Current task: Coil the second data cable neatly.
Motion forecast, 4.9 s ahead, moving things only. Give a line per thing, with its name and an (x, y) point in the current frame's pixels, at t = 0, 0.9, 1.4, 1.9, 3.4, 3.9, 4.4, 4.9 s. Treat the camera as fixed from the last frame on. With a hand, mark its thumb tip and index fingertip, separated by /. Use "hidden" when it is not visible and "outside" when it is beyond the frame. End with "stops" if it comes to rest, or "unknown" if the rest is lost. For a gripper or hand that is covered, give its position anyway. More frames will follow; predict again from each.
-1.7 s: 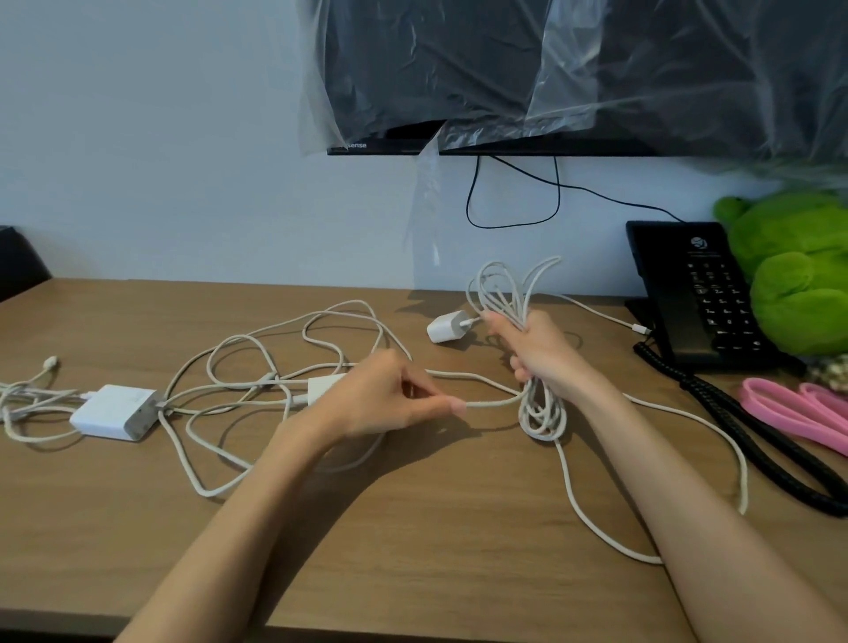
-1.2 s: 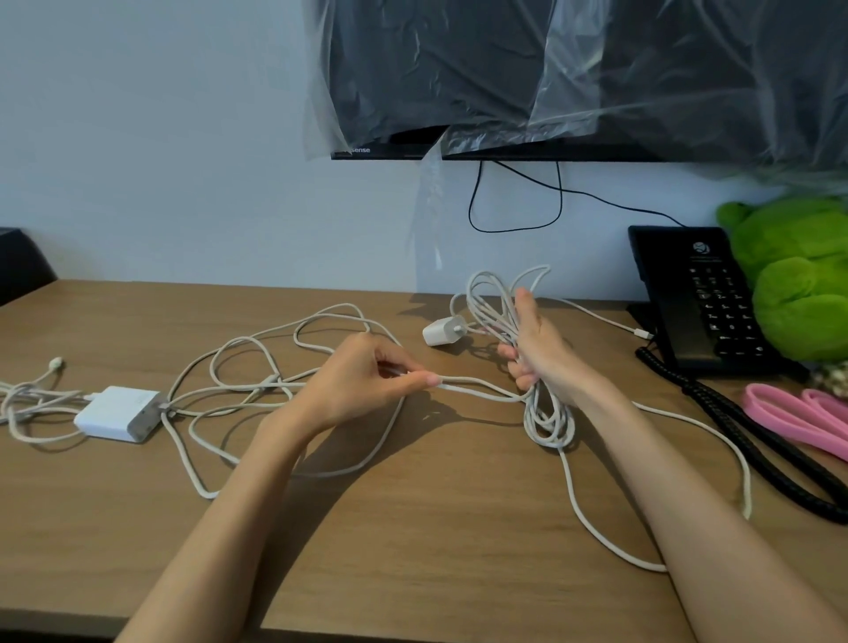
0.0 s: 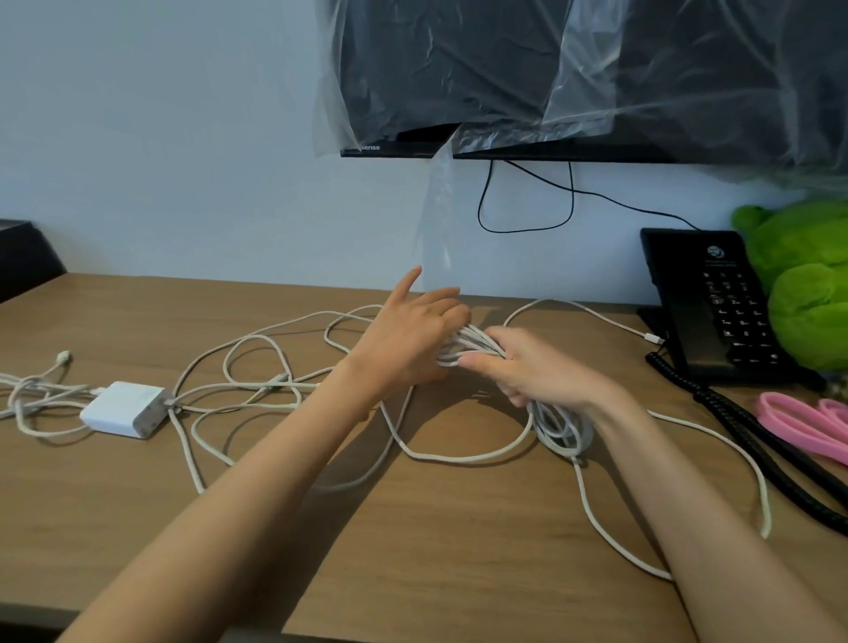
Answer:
long white data cable with small plug: (517, 384) (506, 395) (538, 370) (545, 365) (520, 380) (516, 381) (506, 367) (502, 369)
small white charger with thin cable: (281, 382) (281, 382) (281, 382) (330, 402) (338, 413) stops
left hand: (454, 364)/(456, 327) (426, 327)/(454, 312) (457, 433)/(436, 419) (406, 345)/(394, 352) (455, 344)/(450, 347) (466, 345)/(459, 345) (440, 324)/(425, 316) (429, 317)/(413, 314)
right hand: (456, 356)/(471, 364) (453, 339)/(465, 362) (505, 306)/(504, 329) (514, 308)/(511, 332) (479, 332)/(478, 359) (476, 335)/(464, 351) (466, 318)/(461, 360) (469, 316)/(455, 353)

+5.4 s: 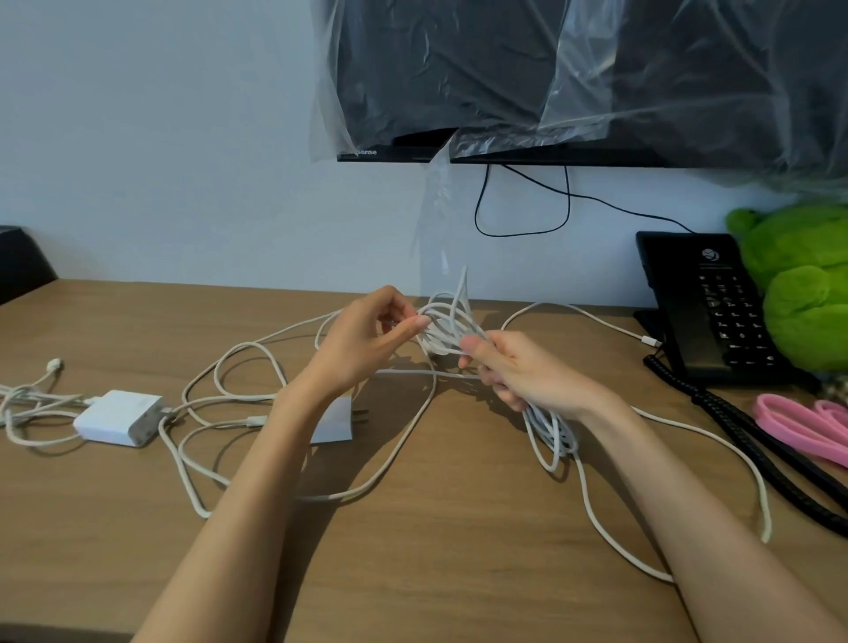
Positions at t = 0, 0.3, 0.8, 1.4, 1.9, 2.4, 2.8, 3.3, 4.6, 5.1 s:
long white data cable with small plug: (504, 375) (502, 375) (538, 352) (514, 364) (507, 361) (534, 352) (545, 345) (553, 342) (494, 371) (501, 380)
small white charger with thin cable: (334, 419) (334, 419) (330, 429) (313, 450) (308, 454) (318, 469) (321, 469) (315, 465) (339, 456) (337, 443)
left hand: (430, 320)/(419, 323) (430, 319)/(416, 317) (354, 281)/(365, 306) (473, 350)/(475, 383) (486, 359)/(481, 392) (438, 361)/(454, 392) (461, 411)/(464, 449) (404, 324)/(391, 340) (463, 355)/(452, 344) (430, 340)/(414, 336)
right hand: (456, 335)/(457, 366) (456, 343)/(462, 366) (510, 306)/(509, 328) (489, 323)/(474, 333) (478, 326)/(476, 347) (511, 319)/(505, 319) (535, 313)/(530, 320) (533, 306)/(527, 317) (459, 341)/(459, 333) (439, 363)/(440, 359)

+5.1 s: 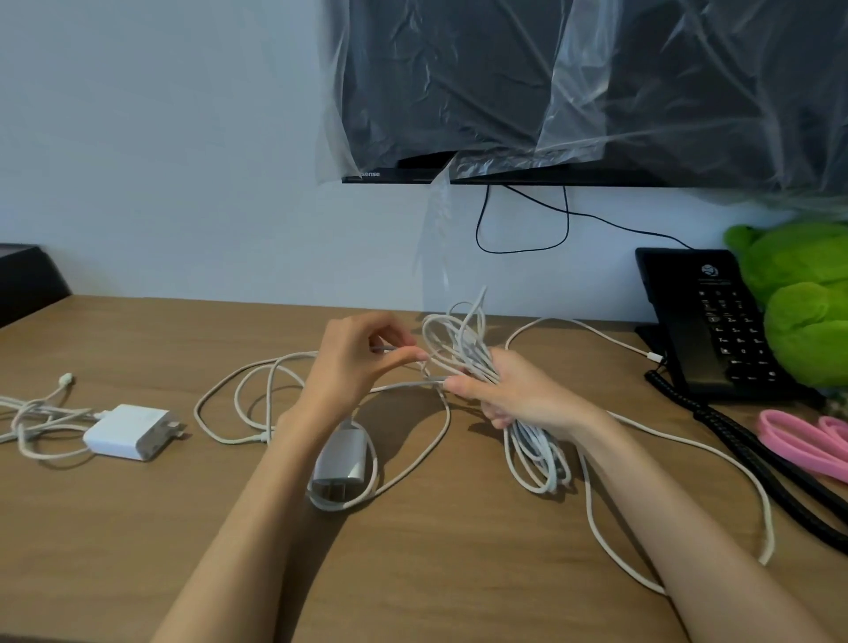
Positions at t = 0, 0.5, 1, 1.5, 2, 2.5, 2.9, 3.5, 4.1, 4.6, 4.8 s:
long white data cable with small plug: (501, 395) (521, 382) (536, 352) (559, 304) (559, 306) (546, 326) (542, 331) (528, 336) (528, 337) (539, 329) (539, 331)
small white charger with thin cable: (339, 457) (331, 439) (371, 402) (416, 382) (388, 383) (415, 357) (376, 308) (350, 344) (354, 352) stops
left hand: (431, 356)/(416, 351) (407, 335)/(404, 350) (376, 322)/(384, 337) (404, 339)/(409, 351) (381, 356)/(372, 361) (389, 315)/(389, 340) (327, 281)/(341, 306) (317, 322)/(326, 343) (323, 347)/(318, 345) (365, 339)/(373, 355) (316, 292)/(337, 295)
right hand: (440, 379)/(441, 374) (474, 344)/(466, 352) (504, 310)/(502, 324) (540, 256)/(537, 274) (547, 264)/(547, 288) (527, 284)/(525, 300) (526, 290)/(524, 305) (510, 294)/(504, 306) (505, 296)/(499, 306) (522, 286)/(518, 302) (523, 290)/(520, 309)

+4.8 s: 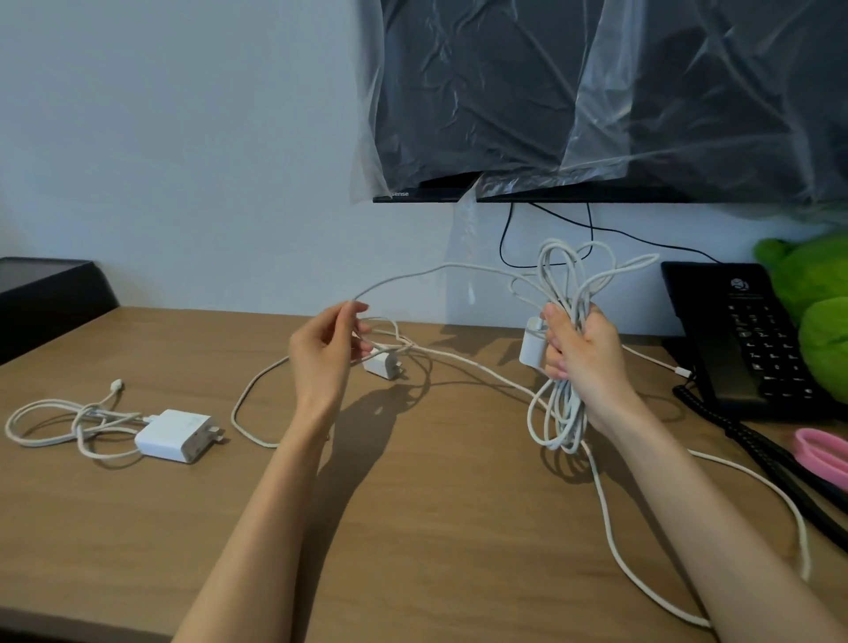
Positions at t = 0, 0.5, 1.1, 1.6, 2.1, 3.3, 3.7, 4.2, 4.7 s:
long white data cable with small plug: (564, 345) (566, 345) (562, 350) (559, 352) (559, 355) (544, 362) (539, 368) (551, 359) (538, 366)
small white charger with thin cable: (380, 362) (380, 362) (376, 370) (376, 367) (378, 366) (401, 374) (348, 379) (402, 378) (351, 370)
left hand: (349, 305)/(369, 308) (410, 399)/(393, 365) (319, 286)/(347, 287) (337, 371)/(345, 329) (467, 381)/(454, 406) (370, 329)/(380, 325) (461, 364)/(458, 342) (395, 324)/(413, 343) (438, 355)/(438, 342)
right hand: (548, 304)/(545, 323) (549, 304)/(545, 317) (547, 309)/(545, 326) (543, 312)/(541, 328) (541, 313)/(537, 328) (514, 322)/(512, 332) (505, 325)/(503, 331) (519, 316)/(516, 328) (504, 327)/(505, 336)

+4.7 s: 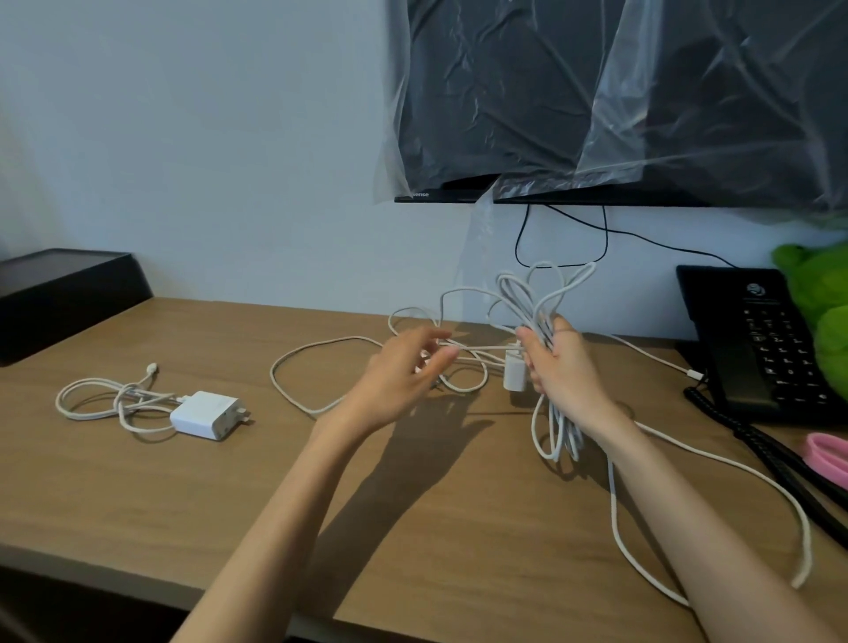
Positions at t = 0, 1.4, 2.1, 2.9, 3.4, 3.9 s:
long white data cable with small plug: (549, 362) (564, 355) (571, 357) (571, 354) (562, 353) (567, 347)
small white charger with thin cable: (371, 358) (382, 360) (397, 367) (415, 369) (412, 371) (349, 375)
left hand: (453, 348)/(452, 336) (484, 325)/(482, 342) (431, 324)/(440, 326) (384, 307)/(403, 319) (354, 369)/(370, 358) (461, 299)/(472, 293)
right hand: (516, 324)/(517, 333) (540, 315)/(539, 331) (553, 316)/(549, 334) (550, 311)/(544, 319) (538, 311)/(530, 333) (540, 308)/(537, 327)

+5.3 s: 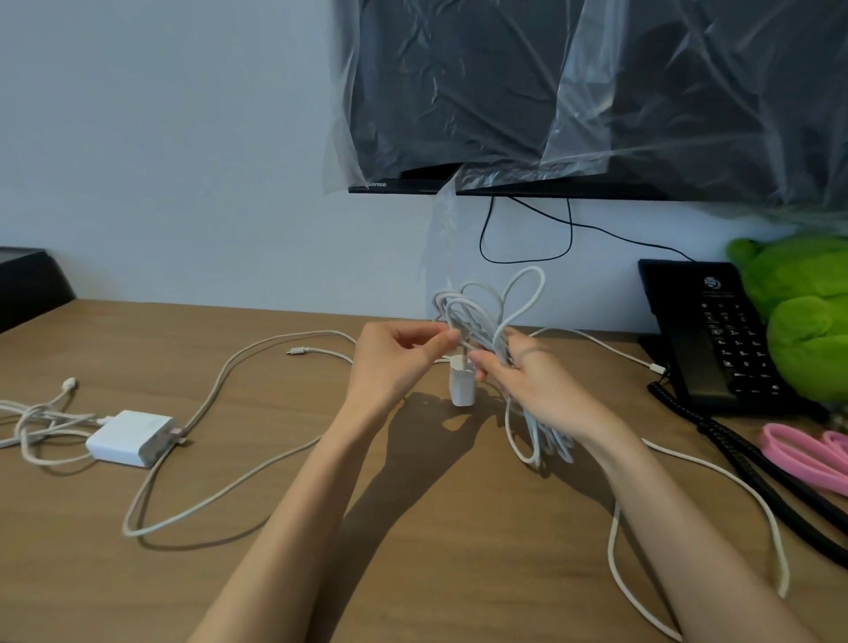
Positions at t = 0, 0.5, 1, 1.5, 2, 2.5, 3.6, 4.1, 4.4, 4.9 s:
long white data cable with small plug: (510, 371) (551, 341) (572, 334) (568, 350) (512, 374) (517, 366) (542, 355) (570, 335) (534, 353) (519, 361)
left hand: (456, 329)/(452, 327) (432, 338)/(435, 318) (489, 426)/(500, 406) (462, 361)/(454, 365) (462, 350)/(450, 346) (466, 331)/(447, 325) (412, 300)/(420, 306) (362, 307)/(381, 330) (434, 331)/(446, 357) (481, 361)/(481, 393)
right hand: (468, 347)/(462, 345) (518, 301)/(522, 323) (544, 289)/(545, 307) (531, 314)/(533, 334) (469, 342)/(452, 346) (462, 345)/(449, 359) (499, 309)/(518, 349) (538, 288)/(547, 319) (497, 318)/(495, 341) (472, 334)/(480, 348)

